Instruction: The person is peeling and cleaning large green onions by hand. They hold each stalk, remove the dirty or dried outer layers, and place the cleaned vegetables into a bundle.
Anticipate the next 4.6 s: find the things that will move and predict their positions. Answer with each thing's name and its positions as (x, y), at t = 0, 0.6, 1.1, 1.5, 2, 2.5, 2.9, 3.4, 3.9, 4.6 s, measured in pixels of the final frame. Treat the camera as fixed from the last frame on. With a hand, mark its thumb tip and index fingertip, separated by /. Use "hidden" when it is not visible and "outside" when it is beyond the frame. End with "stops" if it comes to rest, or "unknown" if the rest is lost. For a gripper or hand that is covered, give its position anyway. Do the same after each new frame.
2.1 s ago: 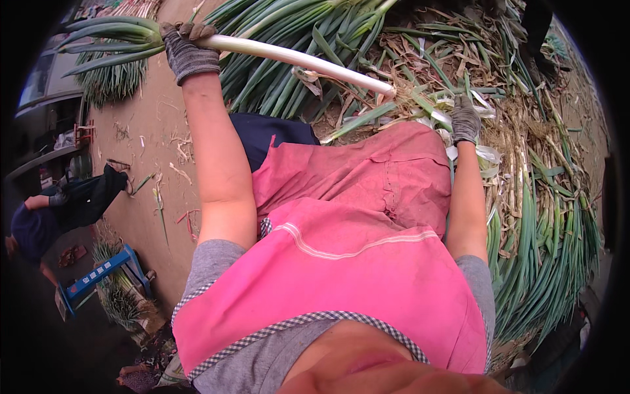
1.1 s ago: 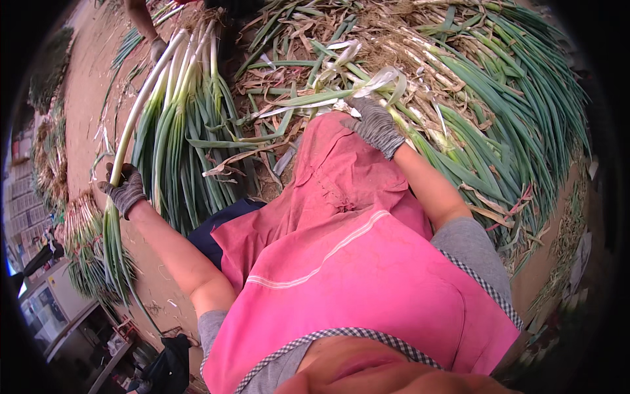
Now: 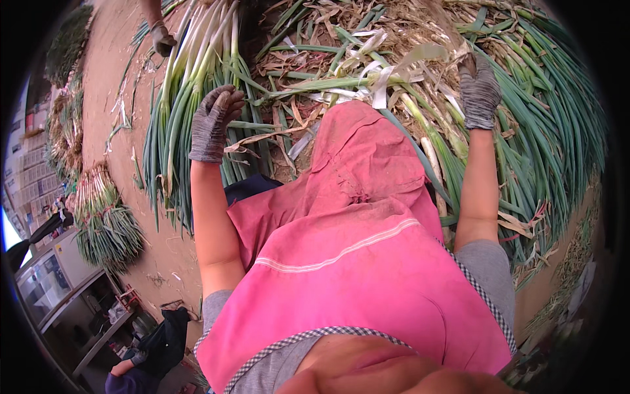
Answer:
large green onion with long leaves: (467, 61) (309, 95) (231, 55) (185, 143) (183, 138) (196, 123) (174, 140) (183, 131) (174, 103) (173, 144)
left hand: (227, 95)/(233, 90) (201, 88)/(211, 81) (222, 115)/(215, 103) (158, 138)/(165, 129) (135, 149)/(157, 126) (155, 123)/(167, 110) (127, 159)/(142, 145) (144, 141)/(148, 138) (238, 133)/(232, 114) (157, 133)/(165, 126)
right hand: (457, 64)/(464, 50) (342, 105)/(324, 94) (213, 88)/(215, 60) (181, 136)/(180, 135) (252, 135)/(260, 115) (200, 112)/(205, 101) (238, 109)/(237, 110) (254, 137)/(252, 127) (255, 125)/(257, 111) (189, 149)/(181, 131)

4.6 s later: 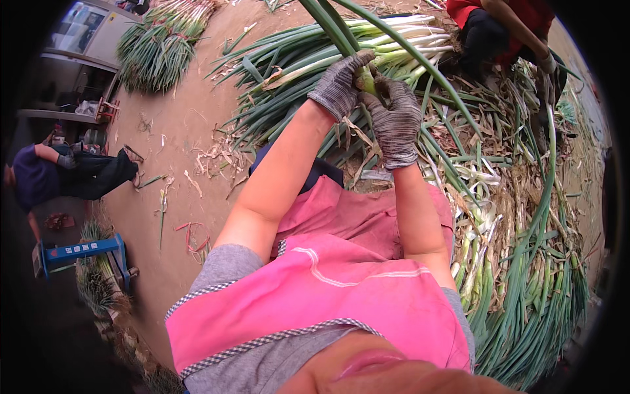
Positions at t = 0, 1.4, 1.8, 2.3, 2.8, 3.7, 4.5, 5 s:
large green onion with long leaves: (364, 77) (393, 79) (374, 78) (361, 77) (357, 93) (307, 69) (340, 68) (333, 54)
left hand: (371, 56)/(374, 60) (381, 66)/(380, 63) (377, 48)/(382, 42) (348, 41)/(374, 42) (327, 29)/(354, 30) (271, 30)/(272, 40) (334, 29)/(340, 31) (316, 20)/(318, 27)
right hand: (368, 96)/(382, 81) (405, 152)/(400, 146) (403, 155)/(418, 138) (416, 95)/(409, 93) (389, 103)/(365, 82) (417, 148)/(431, 122) (370, 153)/(374, 143) (375, 127)/(382, 116)

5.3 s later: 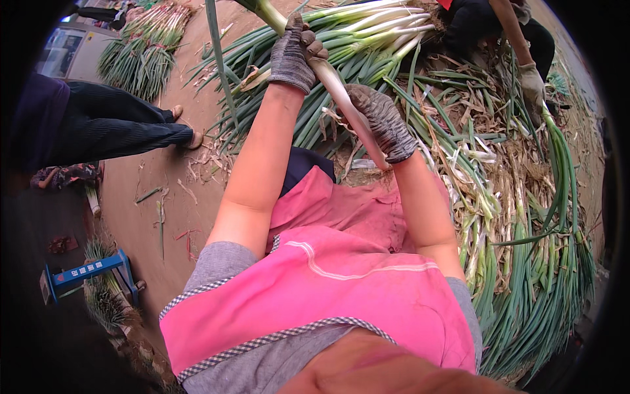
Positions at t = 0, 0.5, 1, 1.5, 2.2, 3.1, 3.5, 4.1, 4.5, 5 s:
large green onion with long leaves: (313, 59) (302, 67) (303, 62) (305, 58) (320, 77) (396, 36) stops
left hand: (293, 15)/(304, 26) (261, 14)/(273, 23) (287, 27)/(288, 36) (279, 34)/(284, 43) (315, 66)/(323, 64) (289, 41)/(301, 48) (349, 56)/(354, 59) (379, 67)/(382, 72) (391, 82)/(391, 82) (399, 103)/(397, 98)
right hand: (348, 95)/(343, 96) (427, 123)/(423, 124) (361, 148)/(374, 120) (421, 120)/(415, 114) (379, 80)/(370, 84) (368, 107)/(365, 106) (503, 217)/(505, 216) (496, 256)/(507, 256) (519, 280)/(529, 283) (470, 264)/(479, 261)

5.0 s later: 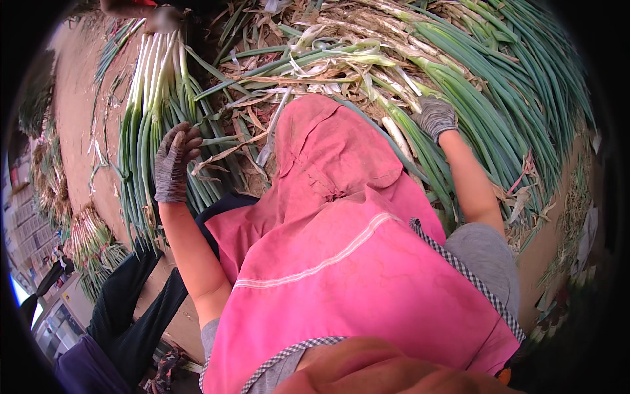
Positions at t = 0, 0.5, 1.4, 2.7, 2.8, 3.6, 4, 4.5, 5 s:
large green onion with a thick stalk: (428, 64) (415, 52) (223, 125) (142, 161) (137, 162) (139, 162) (141, 121) (153, 134) (153, 131)
left hand: (181, 133)/(185, 125) (243, 108)/(228, 85) (211, 139)/(206, 107) (109, 200)/(110, 177) (108, 201)/(109, 181) (130, 172)/(127, 172) (203, 173)/(198, 161) (125, 151)/(131, 146) (128, 154)/(129, 152)
right hand: (421, 110)/(426, 97) (425, 71)/(431, 46) (221, 138)/(213, 125) (232, 172)/(226, 152) (234, 172)/(227, 153) (230, 180)/(229, 181) (236, 154)/(233, 157) (251, 178)/(248, 169) (260, 176)/(256, 159)

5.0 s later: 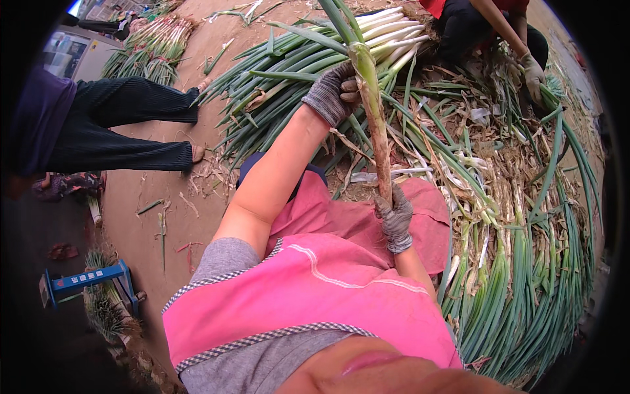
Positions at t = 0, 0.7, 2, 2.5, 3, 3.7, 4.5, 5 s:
large green onion with a thick stalk: (366, 77) (340, 101) (350, 92) (323, 89) (321, 76) (303, 79) (322, 82) (330, 82)
left hand: (353, 64)/(360, 67) (325, 53)/(337, 66) (349, 68)/(348, 66) (298, 48)/(301, 53) (332, 64)/(332, 69) (278, 54)/(283, 51) (306, 70)/(319, 68) (314, 72)/(322, 69)
right hand: (377, 200)/(384, 185) (365, 130)/(387, 95) (353, 124)/(354, 118) (404, 183)/(416, 165) (365, 167)/(362, 157) (354, 172)/(347, 159) (352, 175)/(356, 154) (359, 177)/(366, 155)

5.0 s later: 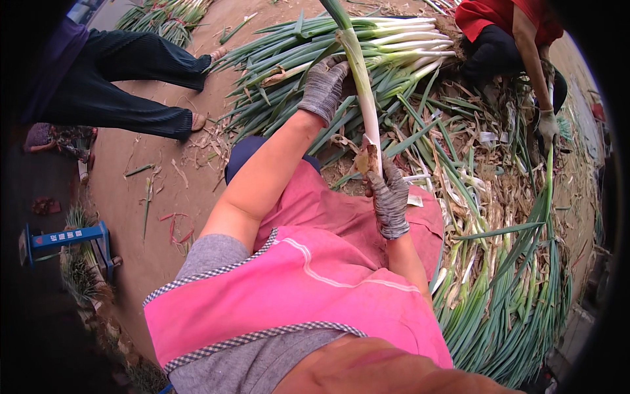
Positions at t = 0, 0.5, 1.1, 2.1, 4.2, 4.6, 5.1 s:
large green onion with a thick stalk: (360, 74) (370, 75) (327, 88) (297, 66) (336, 83) (307, 81) (322, 84)
left hand: (348, 61)/(356, 59) (381, 104)/(381, 110) (301, 39)/(327, 53) (253, 23)/(259, 29) (302, 31)/(309, 40) (261, 27)/(266, 38) (287, 30)/(291, 40)
right hand: (370, 175)/(378, 154) (377, 170)/(389, 151) (366, 186)/(389, 155) (470, 233)/(477, 226) (362, 117)/(375, 110) (463, 179)/(457, 179) (450, 175)/(456, 171)

